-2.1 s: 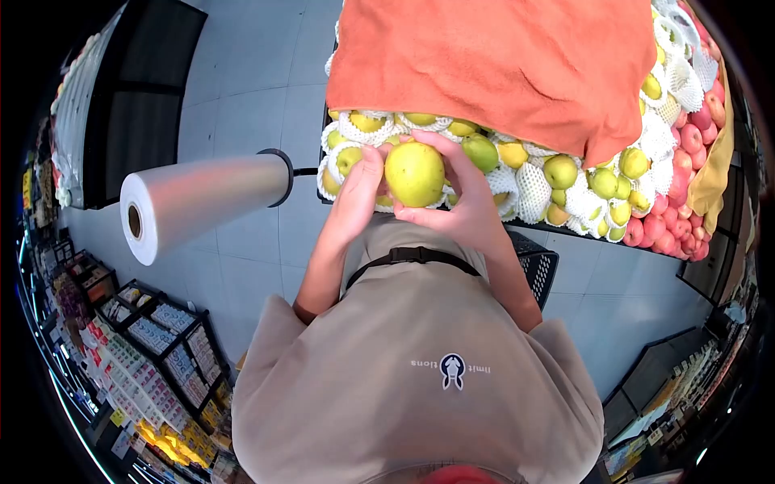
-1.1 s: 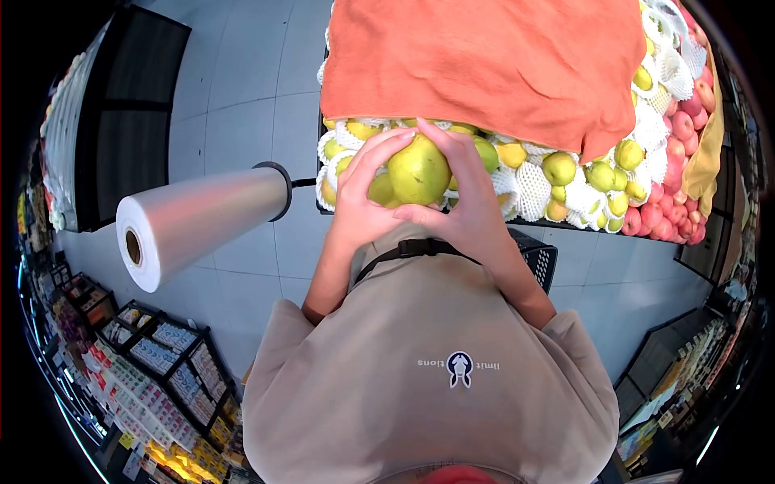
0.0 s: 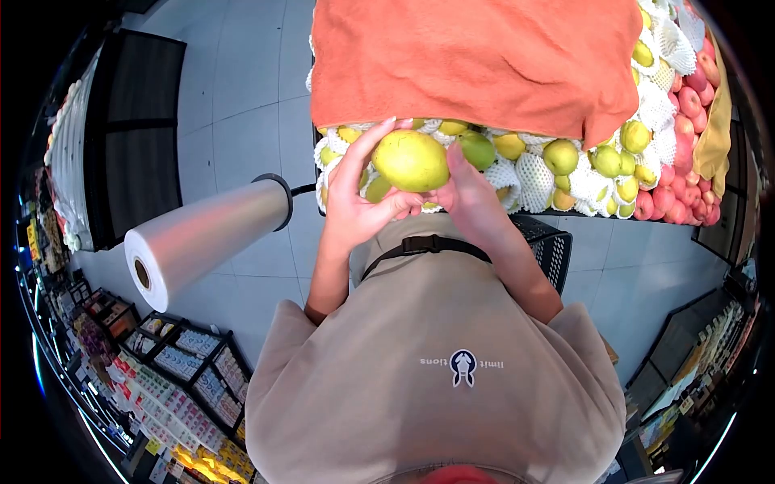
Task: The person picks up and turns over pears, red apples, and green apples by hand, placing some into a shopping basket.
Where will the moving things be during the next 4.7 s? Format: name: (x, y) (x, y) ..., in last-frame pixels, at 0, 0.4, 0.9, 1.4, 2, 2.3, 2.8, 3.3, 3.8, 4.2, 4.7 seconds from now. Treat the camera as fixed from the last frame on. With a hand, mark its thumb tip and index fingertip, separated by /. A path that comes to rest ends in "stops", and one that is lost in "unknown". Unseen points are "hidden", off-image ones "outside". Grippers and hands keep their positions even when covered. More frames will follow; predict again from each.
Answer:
yellow-green pear: (411, 161) (360, 160) (378, 155) stops
yellow pear with russet blush: hidden (409, 170) (410, 173) (428, 187) (487, 199) (523, 210) (533, 186) (536, 158) (508, 149) (534, 157) (501, 167)
left hand: (425, 203)/(391, 122) (373, 181)/(354, 138) (383, 171)/(368, 136) (425, 226)/(425, 153) (490, 233)/(490, 174) (521, 245)/(494, 169) (531, 217)/(532, 154) (537, 210)/(515, 123) (523, 185)/(493, 124) (532, 187)/(494, 122) (482, 173)/(475, 136)
right hand: (457, 142)/(397, 164) (421, 185)/(411, 153) (419, 189)/(409, 156) (449, 190)/(421, 181) (505, 209)/(490, 174) (544, 214)/(496, 195) (548, 214)/(540, 167) (535, 172)/(550, 141) (518, 198)/(530, 128) (511, 201)/(532, 123) (500, 210)/(520, 131)

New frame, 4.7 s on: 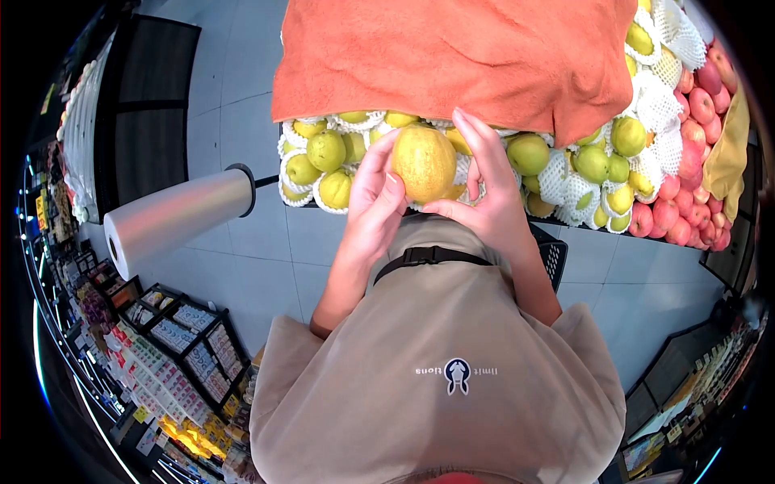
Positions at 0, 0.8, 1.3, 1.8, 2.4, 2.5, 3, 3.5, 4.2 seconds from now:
yellow pear with russet blush: (424, 163) (367, 153) stops
green pear: hidden (418, 146) (417, 171) (427, 185) (433, 188) (435, 184) (401, 189) (388, 177) (393, 159)
left hand: (386, 171)/(403, 130) (386, 169)/(349, 135) (414, 206)/(371, 146) (451, 229)/(413, 154) (434, 215)/(422, 155) (432, 221)/(418, 151) (386, 221)/(386, 148) (354, 198)/(362, 122) (376, 193)/(360, 143)
right hand: (428, 213)/(449, 121) (413, 171)/(425, 129) (425, 200)/(426, 160) (460, 183)/(429, 161) (433, 219)/(439, 157) (433, 215)/(438, 161) (410, 218)/(401, 170) (388, 220)/(399, 145) (378, 195)/(394, 130)

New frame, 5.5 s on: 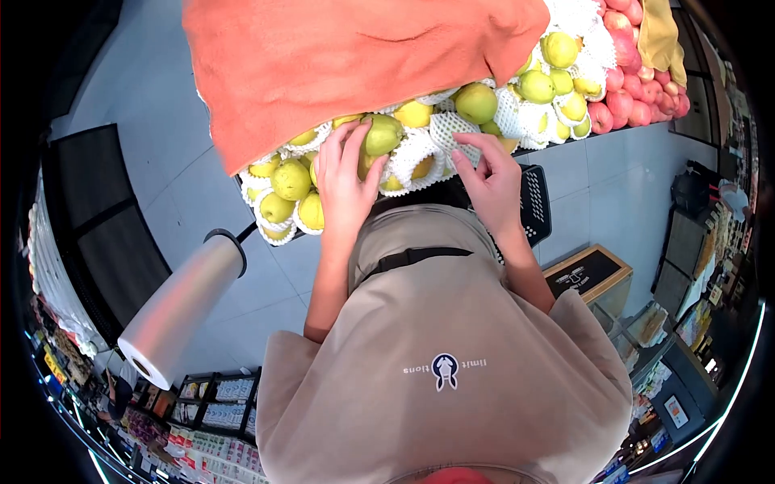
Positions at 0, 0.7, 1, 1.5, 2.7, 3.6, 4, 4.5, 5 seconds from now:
round yellow-green pear: (476, 103) (489, 108) (551, 120) (576, 110) (559, 108) (553, 104) (559, 95) (524, 102) (478, 104)
left hand: (384, 160)/(367, 124) (417, 153)/(413, 132) (535, 124)/(513, 94) (591, 117)/(561, 86) (554, 100)/(545, 89) (563, 119)/(537, 85) (564, 132)/(572, 84) (545, 125)/(528, 80) (494, 121)/(479, 92)
right hand: (457, 157)/(457, 139) (487, 128)/(500, 95) (555, 146)/(570, 102) (567, 128)/(581, 87) (557, 127)/(566, 77) (555, 136)/(563, 79) (577, 116)/(555, 75) (570, 112)/(578, 77) (559, 71)/(563, 37)

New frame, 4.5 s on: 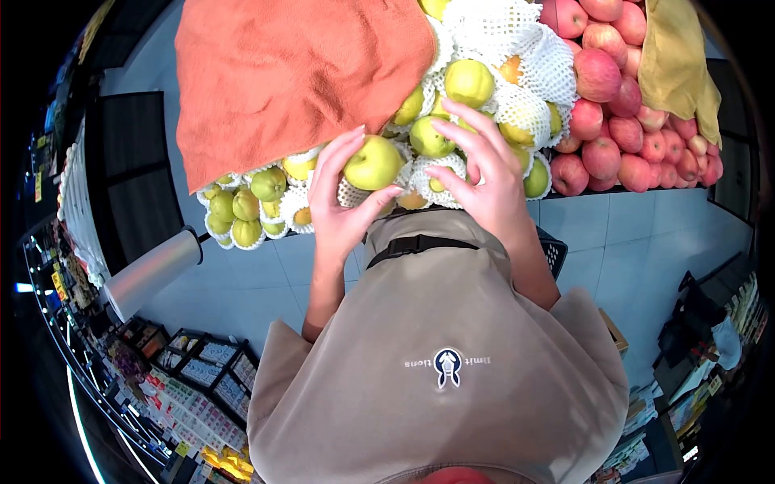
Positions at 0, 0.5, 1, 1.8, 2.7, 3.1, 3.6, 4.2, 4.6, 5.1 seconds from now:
round yellow-green pear: (371, 162) (346, 160) stops
large yellow pear: (469, 83) (465, 85) (423, 166) (445, 193) (490, 194) (482, 202) (483, 200) (486, 200) (465, 123) (459, 85)
left hand: (401, 188)/(362, 138) (365, 178)/(333, 150) (383, 191)/(386, 147) (451, 228)/(426, 167) (469, 197)/(468, 163) (466, 201)/(482, 172) (492, 234)/(471, 170) (484, 221)/(471, 169) (451, 208)/(423, 157) (429, 222)/(428, 192)
right hand: (434, 172)/(438, 124) (462, 112)/(460, 63) (432, 219)/(438, 147) (437, 217)/(459, 165) (480, 221)/(522, 176) (468, 231)/(508, 176) (471, 224)/(511, 183) (475, 228)/(511, 175) (454, 151)/(478, 95) (447, 114)/(471, 66)

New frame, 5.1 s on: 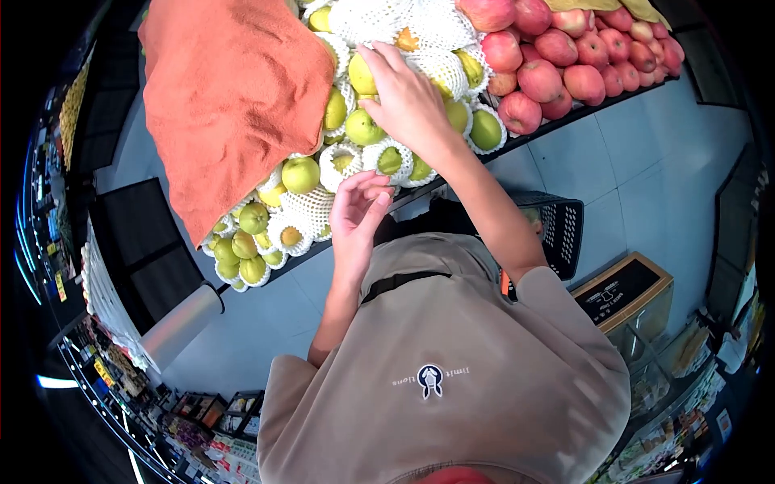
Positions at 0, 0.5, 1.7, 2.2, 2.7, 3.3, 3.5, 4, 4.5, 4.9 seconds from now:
black shopping basket with orange handle: (545, 235) (545, 235) (579, 231) (607, 200) (631, 167) (633, 158) (635, 150) (642, 140) (667, 100) (667, 100)
red and yellow apple: (488, 10) (488, 10) (488, 10) (488, 10) (488, 10) (486, 7) (467, 15) (470, 14) (510, 31) (601, 49)
left hand: (384, 197)/(374, 171) (390, 243)/(394, 225) (548, 278)/(553, 275) (585, 239)/(589, 236) (614, 189)/(625, 186) (523, 17)/outside (510, 13)/outside (509, 10)/outside (501, 19)/outside (559, 2)/(577, 8)
right hand: (366, 100)/(365, 52) (474, 234)/(496, 221) (552, 281)/(554, 283) (586, 241)/(589, 245) (614, 213)/(617, 220) (628, 199)/(632, 205) (627, 193)/(632, 197) (638, 186)/(636, 182) (636, 64)/(624, 26) (640, 78)/outside

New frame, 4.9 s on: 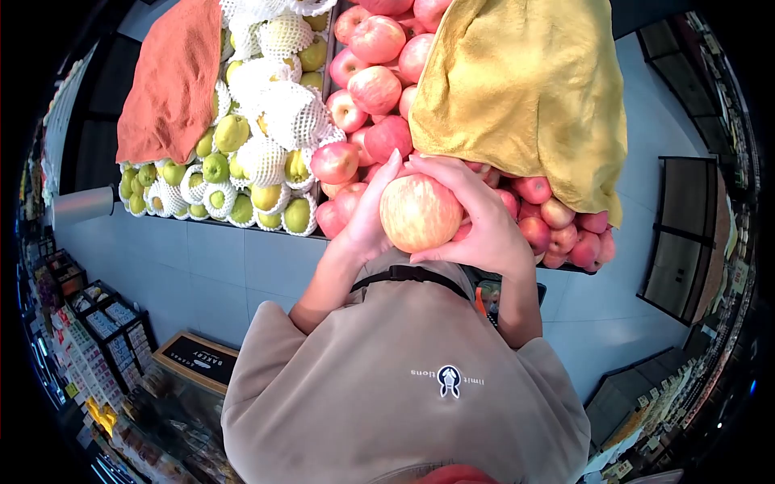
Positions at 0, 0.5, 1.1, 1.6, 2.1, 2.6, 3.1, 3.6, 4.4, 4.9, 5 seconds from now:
red and yellow apple: (420, 213) (432, 207) (439, 205) (428, 194) (458, 185) (340, 118) (340, 119) hidden hidden (355, 117) (355, 117)
pale red streaked apple: (374, 90) (374, 90) (374, 90) (374, 90) (374, 90) (374, 90) (374, 90) (379, 87) (381, 98) (433, 176) (425, 179)
left hand: (385, 147)/(439, 159) (397, 158)/(455, 166) (384, 152)/(437, 154) (387, 152)/(434, 153) (452, 223)/(434, 150) (367, 151)/(324, 101) (351, 145)/(332, 94) (396, 103)/(359, 69) (390, 130)/(350, 66) (381, 126)/(442, 126) (374, 118)/(433, 125)
right hand: (415, 265)/(412, 164) (411, 237)/(456, 168) (409, 231)/(455, 164) (408, 226)/(450, 156) (502, 208)/(456, 163) (425, 206)/(433, 158) (430, 209)/(425, 184) (440, 220)/(437, 197) (432, 211)/(431, 185) (416, 217)/(472, 144) (410, 221)/(456, 153)

